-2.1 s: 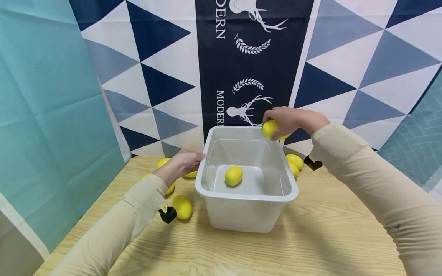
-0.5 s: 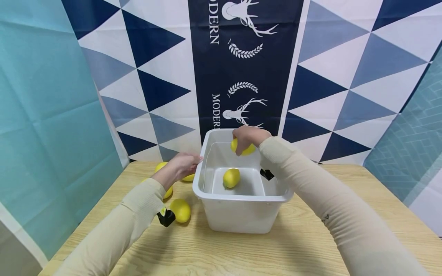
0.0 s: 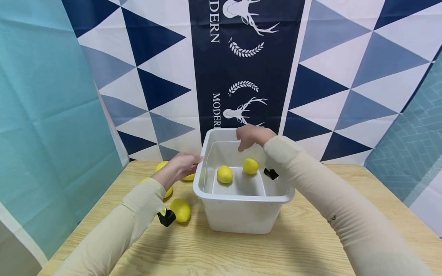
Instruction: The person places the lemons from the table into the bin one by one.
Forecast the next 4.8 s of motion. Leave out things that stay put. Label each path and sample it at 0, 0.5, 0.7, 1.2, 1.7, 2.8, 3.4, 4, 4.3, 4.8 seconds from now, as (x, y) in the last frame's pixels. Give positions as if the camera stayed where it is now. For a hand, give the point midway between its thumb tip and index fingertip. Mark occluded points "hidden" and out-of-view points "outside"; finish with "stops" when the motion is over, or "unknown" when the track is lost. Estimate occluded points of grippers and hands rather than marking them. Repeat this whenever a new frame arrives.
right hand: (247, 145) (263, 140) (271, 136) (286, 137) (291, 147) (287, 164) (287, 166) (289, 169) stops

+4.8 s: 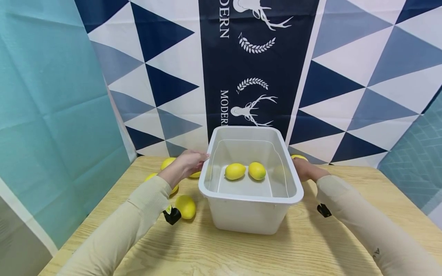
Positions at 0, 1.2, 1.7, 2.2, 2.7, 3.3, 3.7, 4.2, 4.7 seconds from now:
yellow lemon: hidden (300, 172) (300, 170) (300, 165) (299, 161) (299, 154) (299, 151) (298, 146) (298, 142)
right hand: (294, 172) (299, 178) (299, 171) (301, 166) (302, 162) (303, 155) (303, 153) (301, 147) (302, 144)

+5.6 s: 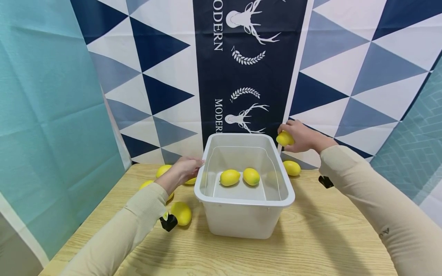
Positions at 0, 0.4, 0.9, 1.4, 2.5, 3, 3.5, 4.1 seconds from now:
yellow lemon: (286, 139) (284, 136) (278, 132) (272, 131) (254, 131) (248, 132) (242, 136) (239, 186)
right hand: (290, 141) (288, 139) (281, 134) (275, 133) (259, 133) (253, 134) (247, 138) (245, 134)

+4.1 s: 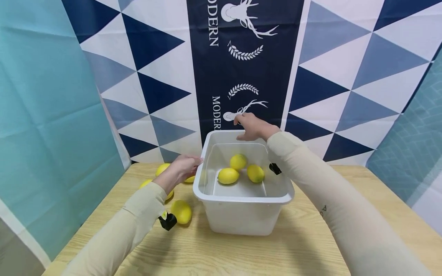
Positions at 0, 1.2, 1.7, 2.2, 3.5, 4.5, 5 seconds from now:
yellow lemon: (291, 167) (291, 167) (291, 167) (287, 160) (289, 164) (293, 171) (296, 175)
right hand: (244, 132) (286, 141) (288, 147) (292, 158) (296, 166) (299, 173) (303, 177)

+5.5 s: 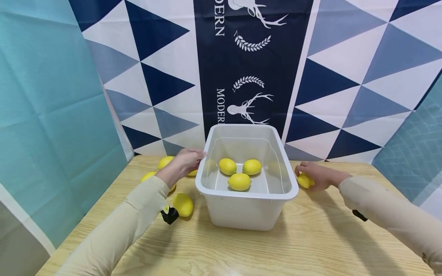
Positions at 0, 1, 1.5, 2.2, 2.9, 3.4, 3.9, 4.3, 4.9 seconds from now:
yellow lemon: (305, 180) (305, 182) (305, 180) (305, 174) (307, 169) (307, 161) (304, 149) (302, 144) (290, 139)
right hand: (311, 185) (308, 186) (308, 185) (309, 177) (310, 173) (311, 166) (307, 154) (305, 149) (295, 144)

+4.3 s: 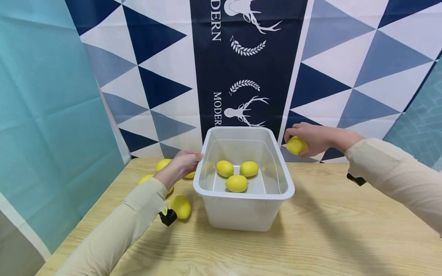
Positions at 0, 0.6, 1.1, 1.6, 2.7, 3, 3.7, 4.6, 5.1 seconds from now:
yellow lemon: (297, 146) (285, 140) (274, 135) (260, 132) hidden hidden hidden hidden hidden
right hand: (301, 150) (290, 146) (280, 139) (266, 135) (270, 142) (278, 144) (287, 152) (286, 158) (287, 158)

